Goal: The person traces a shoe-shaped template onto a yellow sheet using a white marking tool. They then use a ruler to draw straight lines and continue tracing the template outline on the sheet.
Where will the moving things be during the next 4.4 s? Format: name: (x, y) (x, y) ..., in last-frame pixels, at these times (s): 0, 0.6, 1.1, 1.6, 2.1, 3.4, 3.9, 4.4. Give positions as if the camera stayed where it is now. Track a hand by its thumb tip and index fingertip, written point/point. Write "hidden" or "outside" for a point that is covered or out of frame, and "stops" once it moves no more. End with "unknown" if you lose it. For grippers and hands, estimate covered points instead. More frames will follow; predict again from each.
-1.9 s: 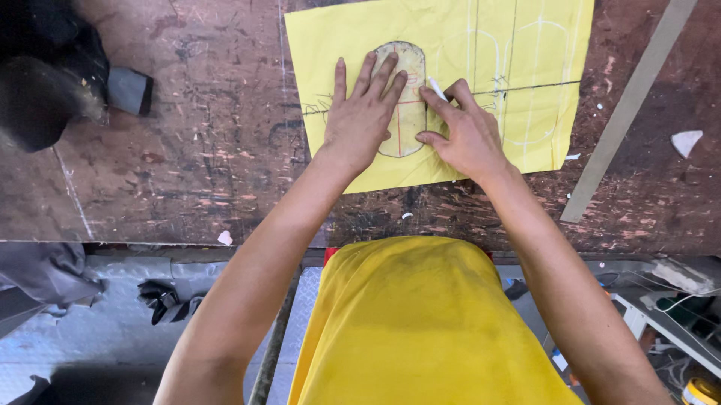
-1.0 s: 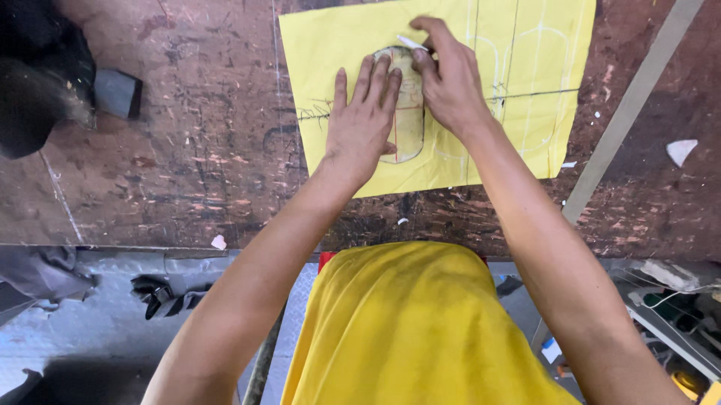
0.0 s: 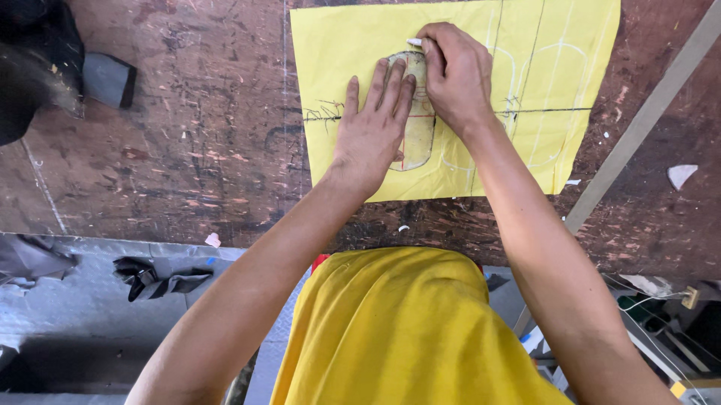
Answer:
white marking pencil: (417, 43) (440, 122) (411, 178) (409, 177) (429, 182) (403, 228) (569, 162) (619, 283)
left hand: (395, 157)/(407, 75) (396, 162)/(409, 75) (395, 159)/(412, 71) (396, 158)/(412, 71) (394, 159)/(410, 69) (395, 154)/(410, 63) (396, 151)/(409, 57) (437, 155)/(459, 88)
right hand: (429, 42)/(424, 38) (444, 133)/(435, 115) (417, 183)/(415, 175) (416, 183)/(414, 176) (427, 180)/(422, 174) (409, 202)/(400, 181) (568, 153)/(552, 156) (631, 289)/(635, 267)

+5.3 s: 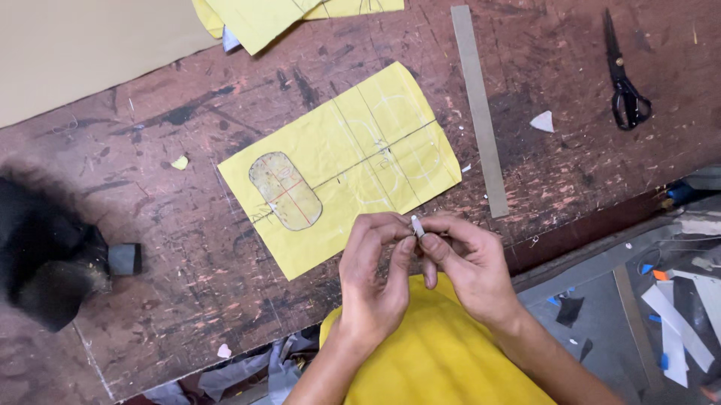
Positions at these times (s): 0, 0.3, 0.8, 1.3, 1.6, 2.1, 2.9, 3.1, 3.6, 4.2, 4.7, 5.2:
white marking pencil: (418, 227) (422, 231) (415, 231) (413, 243) (411, 242) (412, 237) (407, 243) (419, 248) (441, 206) (439, 181) (438, 166) (440, 168)
thin white paper strip: hidden hidden hidden hidden hidden (403, 241) (391, 248) (394, 247) (406, 225) (399, 205) stops
left hand: (409, 241)/(406, 233) (423, 248)/(418, 243) (417, 255)/(420, 247) (407, 255)/(402, 243) (402, 249)/(396, 248) (399, 249)/(393, 245) (384, 256)/(379, 253) (380, 254)/(372, 252) (380, 247)/(370, 245) (377, 241)/(371, 244) (365, 244)/(359, 248) (359, 247)/(353, 250)
right hand: (426, 242)/(414, 231) (431, 249)/(419, 237) (430, 243)/(413, 236) (425, 251)/(414, 239) (424, 248)/(413, 236) (417, 236)/(404, 235) (417, 236)/(402, 230) (429, 241)/(402, 231) (446, 215)/(437, 209) (446, 164)/(441, 172) (439, 169)/(439, 169) (435, 161)/(431, 164)

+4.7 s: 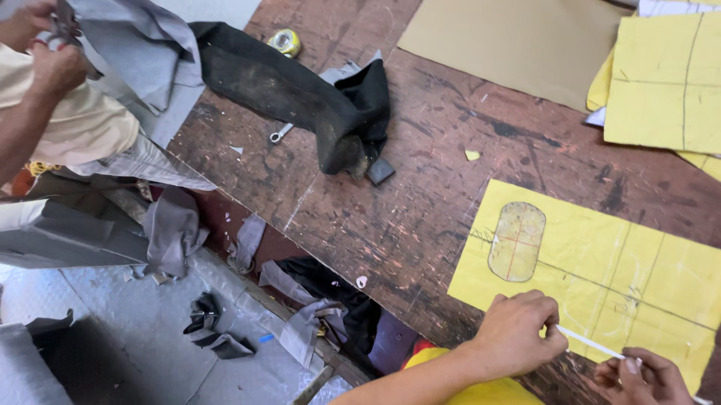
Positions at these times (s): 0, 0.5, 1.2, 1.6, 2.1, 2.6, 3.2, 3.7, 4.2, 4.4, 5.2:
white marking pencil: (633, 361) (641, 365) (661, 378) (682, 383) (714, 384) (713, 388) outside outside outside outside outside
thin white paper strip: (589, 342) (588, 342) (592, 338) (609, 341) (617, 329) (617, 329) (611, 320) (588, 308) (596, 312) (583, 300) (553, 277)
left hand: (558, 338)/(546, 333) (553, 334)/(541, 328) (550, 320)/(541, 315) (549, 312)/(541, 308) (543, 296)/(538, 290) (525, 286)/(522, 280) (510, 278)/(508, 274) (497, 269)/(494, 267) (487, 264)/(485, 260) (484, 258)/(481, 257) (473, 246)/(471, 246)
right hand: (632, 364)/(629, 363) (644, 356)/(636, 354) (671, 381)/(654, 368) (686, 385)/(685, 377) (718, 392)/(706, 378) outside/(713, 382) outside/(717, 375) outside/(719, 383) outside outside outside

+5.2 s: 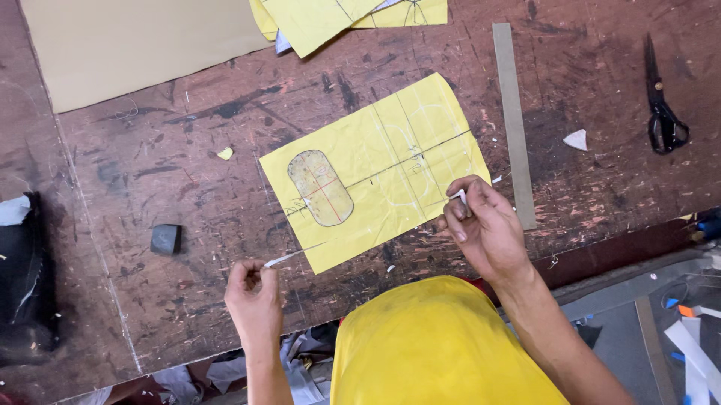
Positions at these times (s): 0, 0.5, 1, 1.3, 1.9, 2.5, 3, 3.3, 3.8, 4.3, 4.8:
white marking pencil: (462, 197) (464, 197) (454, 214) (450, 227) (435, 244) (451, 237) (451, 258) (449, 261) (445, 261) (366, 244) (415, 259)
thin white paper strip: (310, 249) (296, 253) (222, 299) (201, 325) (205, 349) stops
left hand: (269, 268)/(269, 268) (258, 272)/(258, 271) (189, 330)/(192, 333) (189, 349)/(182, 349) (404, 255)/(399, 245) (324, 235)/(321, 240) (438, 266)/(436, 248) (438, 260)/(440, 252) (423, 262)/(421, 249) (362, 240)/(354, 224) (392, 263)/(380, 242)
right hand: (470, 189)/(454, 193) (477, 183)/(457, 181) (458, 215)/(448, 210) (454, 230)/(446, 222) (430, 249)/(425, 237) (452, 244)/(456, 235) (466, 262)/(464, 250) (466, 258)/(456, 253) (461, 258)/(451, 254) (465, 269)/(456, 231) (419, 270)/(410, 253)

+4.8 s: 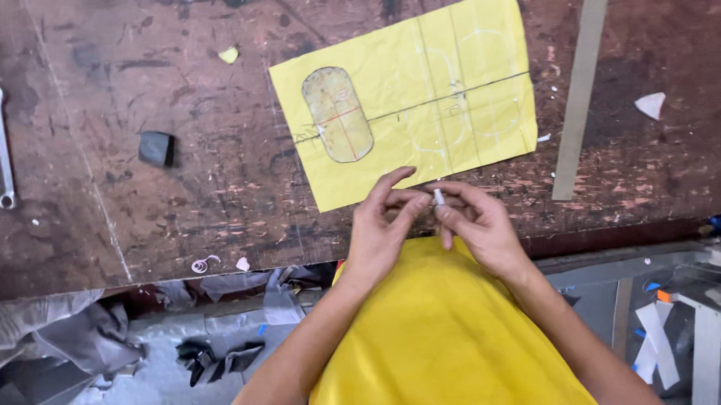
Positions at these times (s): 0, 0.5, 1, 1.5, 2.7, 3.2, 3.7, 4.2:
oval shoe-shaped template: (338, 115) (338, 115) (369, 113) (369, 118) (354, 129) (321, 147) (325, 153) (374, 127)
white marking pencil: (439, 199) (477, 171) (466, 175) (469, 150) (455, 155) hidden hidden hidden
left hand: (414, 202)/(405, 175) (324, 139)/(301, 105) (383, 163)/(367, 109) (356, 144)/(331, 105) (354, 175)/(331, 119) (327, 191)/(300, 140) (334, 195)/(306, 143) (375, 163)/(353, 115)
right hand: (442, 213)/(434, 191) (469, 177)/(471, 174) (460, 179)/(459, 175) (461, 157)/(464, 149) (450, 161)/(451, 153) (457, 158)/(457, 161) (450, 161)/(451, 163) (400, 152)/(399, 124)

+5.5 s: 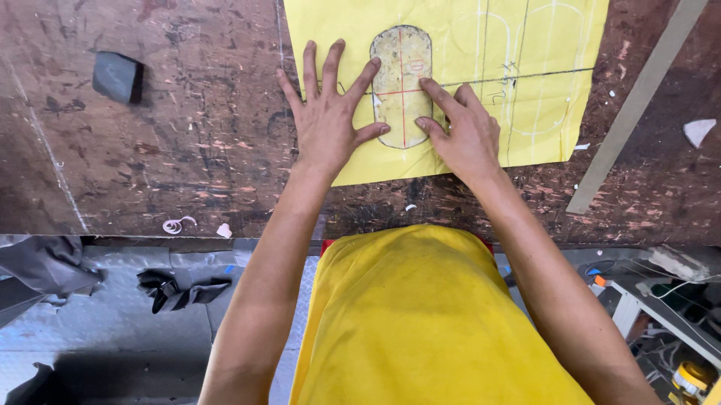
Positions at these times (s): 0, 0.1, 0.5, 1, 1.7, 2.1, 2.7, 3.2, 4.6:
left hand: (385, 136)/(375, 64) (386, 135)/(376, 64) (386, 133)/(394, 61) (394, 149)/(406, 72) (393, 146)/(403, 65) (394, 147)/(398, 59) (383, 140)/(379, 62) (381, 140)/(379, 63) (383, 130)/(380, 54)
right hand: (419, 123)/(425, 80) (419, 123)/(424, 79) (419, 122)/(425, 78) (427, 132)/(440, 93) (430, 158)/(429, 147) (444, 125)/(442, 105) (426, 118)/(433, 92) stops

